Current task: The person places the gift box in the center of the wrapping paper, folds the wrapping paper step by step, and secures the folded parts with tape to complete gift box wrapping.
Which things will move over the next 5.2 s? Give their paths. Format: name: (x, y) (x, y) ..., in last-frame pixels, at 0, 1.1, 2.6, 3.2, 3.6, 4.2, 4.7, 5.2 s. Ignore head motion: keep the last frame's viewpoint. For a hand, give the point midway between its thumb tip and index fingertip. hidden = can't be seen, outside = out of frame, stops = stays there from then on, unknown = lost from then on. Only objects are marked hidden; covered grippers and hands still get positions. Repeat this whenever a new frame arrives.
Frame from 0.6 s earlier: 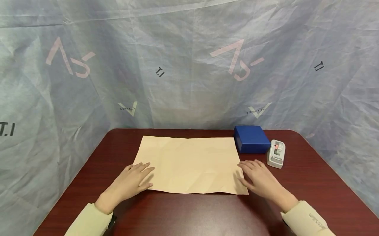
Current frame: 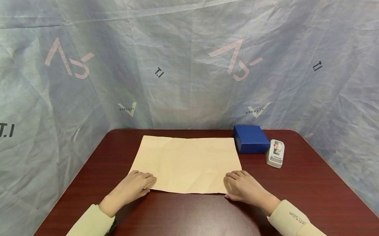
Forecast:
beige and green wrapping paper: (188, 165) (189, 160) (189, 181) stops
left hand: (150, 188) (143, 173) (163, 177) (199, 145) (220, 141) (239, 144) stops
right hand: (226, 188) (242, 173) (251, 170) (262, 144) stops

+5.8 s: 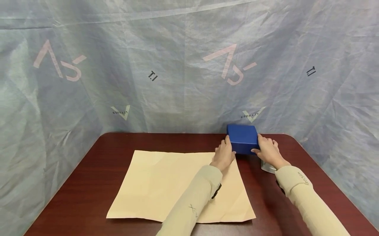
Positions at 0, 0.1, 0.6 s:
blue gift box: (243, 139) (242, 139) (228, 142)
left hand: (232, 143) (230, 142) (216, 145)
right hand: (256, 142) (255, 142) (242, 145)

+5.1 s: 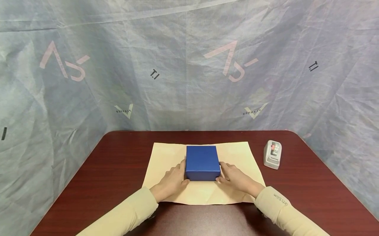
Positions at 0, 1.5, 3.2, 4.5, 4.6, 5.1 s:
beige and green wrapping paper: (204, 174) (204, 174) hidden (201, 171) (201, 171) (194, 171)
left hand: (188, 169) (194, 153) stops
right hand: (217, 171) (264, 172) unknown

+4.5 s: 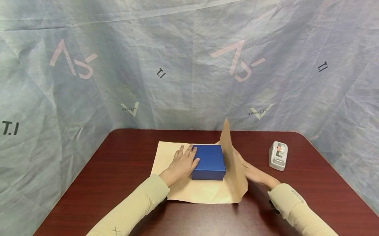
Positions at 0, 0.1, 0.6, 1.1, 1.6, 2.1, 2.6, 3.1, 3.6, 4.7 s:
beige and green wrapping paper: (205, 170) (205, 170) (199, 171) (197, 171) (196, 171) stops
right hand: (233, 156) (231, 154) (222, 152) unknown

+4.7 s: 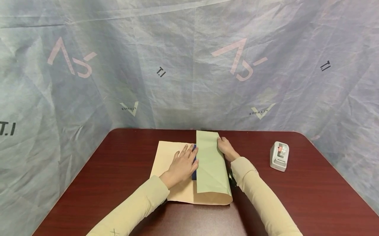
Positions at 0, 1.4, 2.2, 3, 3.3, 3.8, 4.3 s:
right hand: (221, 137) (227, 172) (223, 163) (215, 158) (215, 159) unknown

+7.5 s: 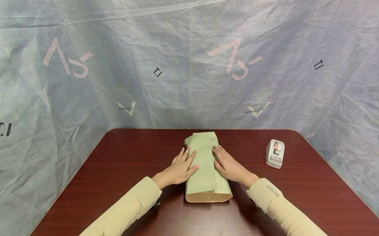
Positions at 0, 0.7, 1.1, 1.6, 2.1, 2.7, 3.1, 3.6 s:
left hand: (198, 158) (193, 152) (190, 143) (195, 141) (196, 148) (197, 147) (197, 147) (194, 152)

